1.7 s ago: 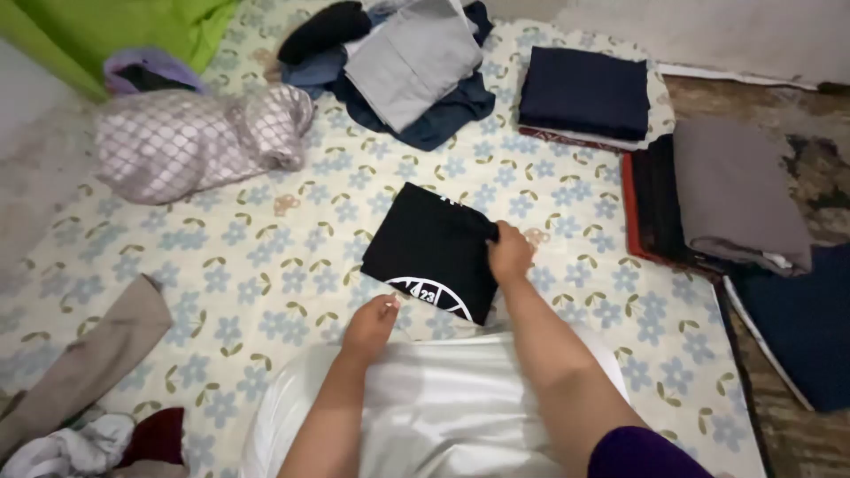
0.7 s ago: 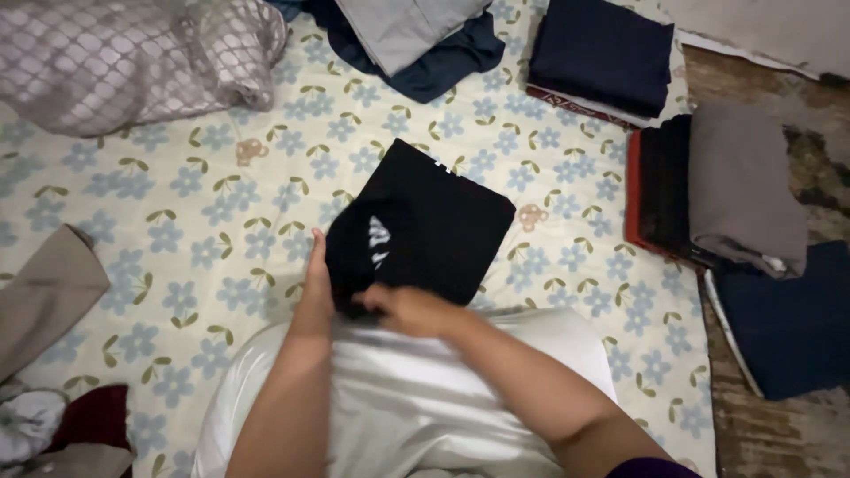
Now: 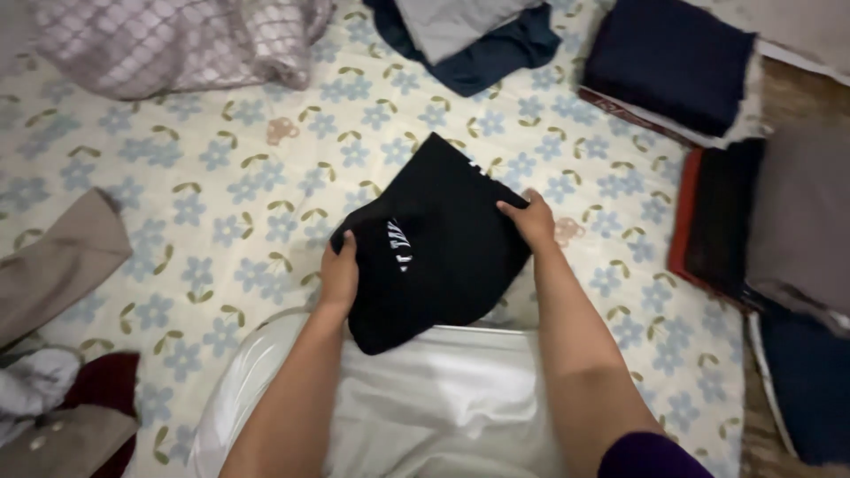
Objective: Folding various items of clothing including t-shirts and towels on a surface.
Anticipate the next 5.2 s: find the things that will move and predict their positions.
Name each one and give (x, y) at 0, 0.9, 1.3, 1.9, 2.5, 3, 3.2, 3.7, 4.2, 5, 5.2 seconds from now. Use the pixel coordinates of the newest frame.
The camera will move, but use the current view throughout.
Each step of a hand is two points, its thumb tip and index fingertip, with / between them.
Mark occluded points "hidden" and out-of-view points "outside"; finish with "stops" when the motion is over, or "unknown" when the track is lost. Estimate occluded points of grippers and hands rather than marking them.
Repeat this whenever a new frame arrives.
black t-shirt with white print: (428, 242) (373, 202) (375, 211) (371, 210) (369, 210) (412, 216) (416, 213) (418, 216) (416, 212) (417, 208) (417, 195)
left hand: (348, 232)/(349, 229) (269, 228)/(238, 227) (258, 259)/(251, 270) (251, 262)/(249, 271) (249, 264)/(247, 272) (248, 263)/(244, 272) (251, 265)/(240, 270) (245, 272)/(238, 261) (337, 222)/(345, 178) (331, 144)/(326, 134) (329, 134)/(327, 129)
right hand: (504, 204)/(525, 193) (481, 245)/(488, 250) (492, 239)/(506, 220) (418, 203)/(423, 194) (431, 184)/(434, 185) (679, 253)/(663, 259) (607, 249)/(610, 256) (602, 259)/(615, 255) (570, 225)/(564, 206) (637, 131)/(628, 126) (604, 143)/(609, 129)

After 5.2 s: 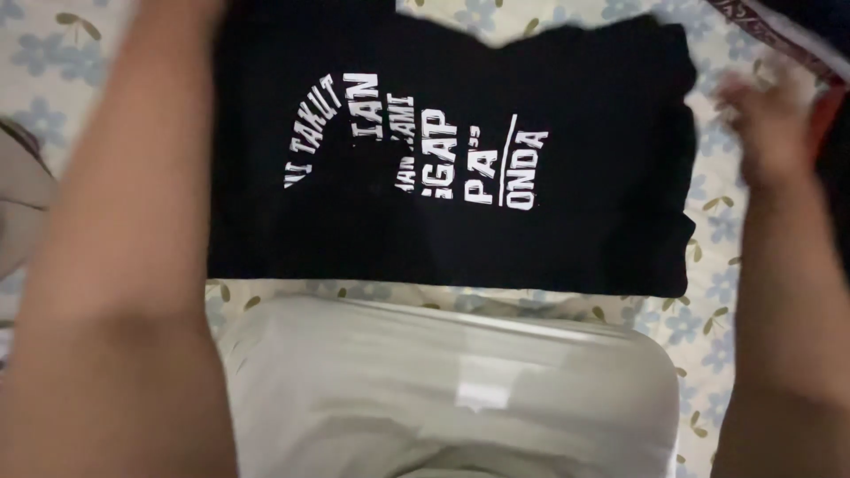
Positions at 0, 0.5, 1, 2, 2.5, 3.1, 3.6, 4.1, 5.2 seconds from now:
black t-shirt with white print: (445, 157) (449, 152) (456, 220) (454, 146) (456, 158) (428, 153) (406, 161) (433, 153) (439, 148)
left hand: (311, 47)/(308, 33) (337, 222)/(358, 207) (163, 374)/(181, 360) (221, 214)/(205, 215) (231, 241)/(212, 230) (226, 227)/(202, 218) (237, 218)/(230, 206) (233, 222)/(234, 210) (193, 210)/(194, 196)
right hand: (736, 96)/(750, 72) (619, 233)/(633, 207) (705, 335)/(703, 326) (692, 252)/(689, 250) (694, 263)/(690, 266) (415, 126)/(420, 115) (403, 147)/(402, 150) (391, 152)/(407, 160) (701, 208)/(717, 201)

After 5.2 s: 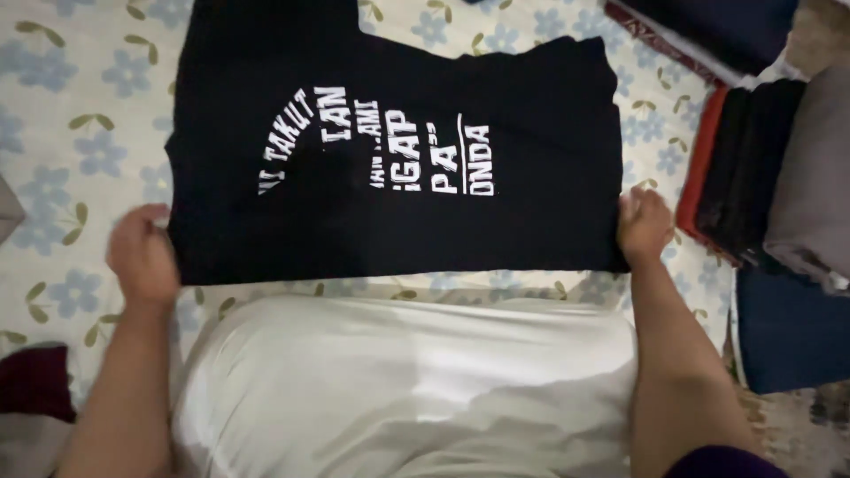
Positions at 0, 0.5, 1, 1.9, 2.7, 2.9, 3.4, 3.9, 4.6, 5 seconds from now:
black t-shirt with white print: (396, 159) (434, 171) (415, 171) (416, 170) (381, 167) (371, 160) (372, 167) (404, 166) (404, 168) (423, 164)
right hand: (626, 199)/(638, 192) (573, 97)/(569, 57) (643, 105)/(637, 94) (608, 192)/(625, 174) (272, 68)/(278, 32) (298, 115)/(299, 98) (366, 144)/(364, 149) (532, 115)/(531, 121) (625, 92)/(621, 104) (552, 122)/(569, 97)

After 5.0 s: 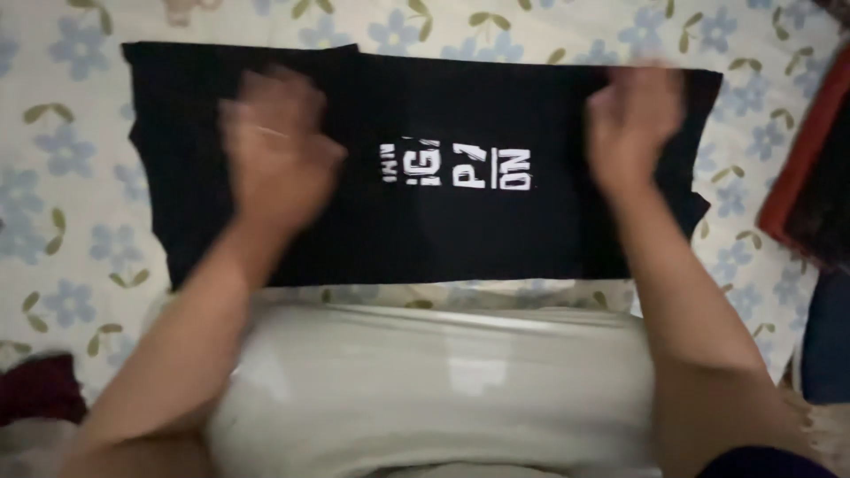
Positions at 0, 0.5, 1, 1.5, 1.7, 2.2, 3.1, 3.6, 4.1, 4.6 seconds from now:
black t-shirt with white print: (425, 169) (407, 184) (399, 194) (409, 190) (404, 188) (399, 189) (411, 180) (409, 176) (338, 177) (331, 182)
left hand: (324, 146)/(298, 89) (183, 207)/(163, 181) (188, 285)/(160, 276) (202, 282)/(165, 266) (189, 285)/(175, 279) (176, 281)/(161, 278) (331, 173)/(334, 139) (329, 185)/(304, 146) (424, 133)/(455, 117) (428, 137)/(453, 140)
right hand: (599, 103)/(626, 69) (653, 158)/(677, 142) (653, 264)/(666, 253) (660, 253)/(675, 255) (650, 251)/(653, 250) (659, 257)/(655, 261) (664, 230)/(656, 205) (606, 170)/(597, 143) (541, 125)/(526, 92) (471, 185)/(482, 141)

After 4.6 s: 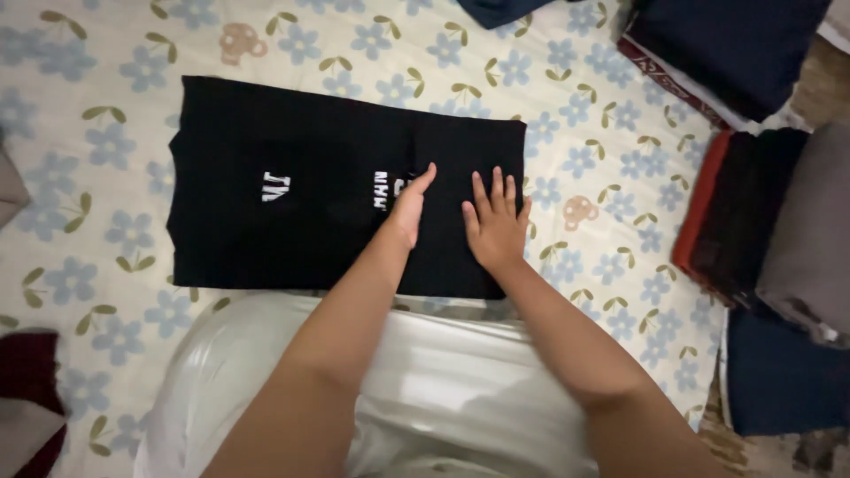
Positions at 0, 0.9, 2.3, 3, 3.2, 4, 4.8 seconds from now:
black t-shirt with white print: (348, 194) (342, 201) (255, 197) (260, 177) (273, 154) (435, 181) (440, 194)
left hand: (432, 166)/(450, 173) (386, 159)/(376, 147) (156, 157)/(196, 154) (191, 159)/(152, 134) (174, 107)/(190, 88) (349, 183)/(342, 189) (342, 138)/(345, 162)
right hand: (463, 207)/(474, 174) (471, 200)/(493, 178) (187, 220)/(187, 153) (305, 166)/(314, 152) (293, 154)/(290, 99) (487, 230)/(488, 208) (536, 188)/(532, 188)

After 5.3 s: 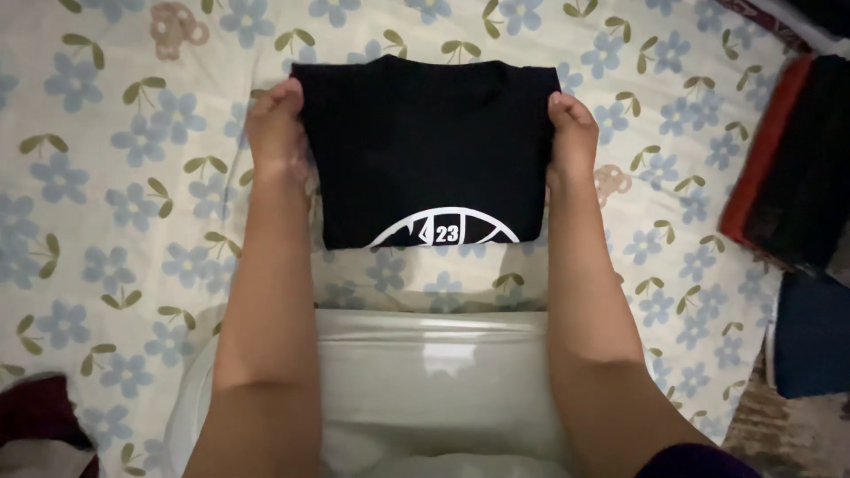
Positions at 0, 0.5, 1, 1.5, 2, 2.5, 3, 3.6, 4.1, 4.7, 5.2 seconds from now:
black t-shirt with white print: (428, 153) (438, 118) (432, 115) (445, 124) (452, 138) (559, 161) outside outside outside outside (695, 31)
left hand: (302, 88)/(305, 87) (354, 147)/(344, 146) (344, 176)/(330, 168) (351, 182)/(336, 176) (322, 172)/(323, 191) (415, 211)/(401, 199) (476, 243)/(465, 226) (476, 237)/(466, 217) (478, 237)/(468, 217) (481, 239)/(471, 217) (486, 230)/(475, 206)
right hand: (548, 100)/(545, 98) (541, 129)/(541, 141) (539, 176)/(538, 175) (538, 174)/(543, 177) (465, 181)/(471, 179) (634, 126)/(633, 111) outside outside outside/(849, 19) outside (666, 102)/(657, 99)

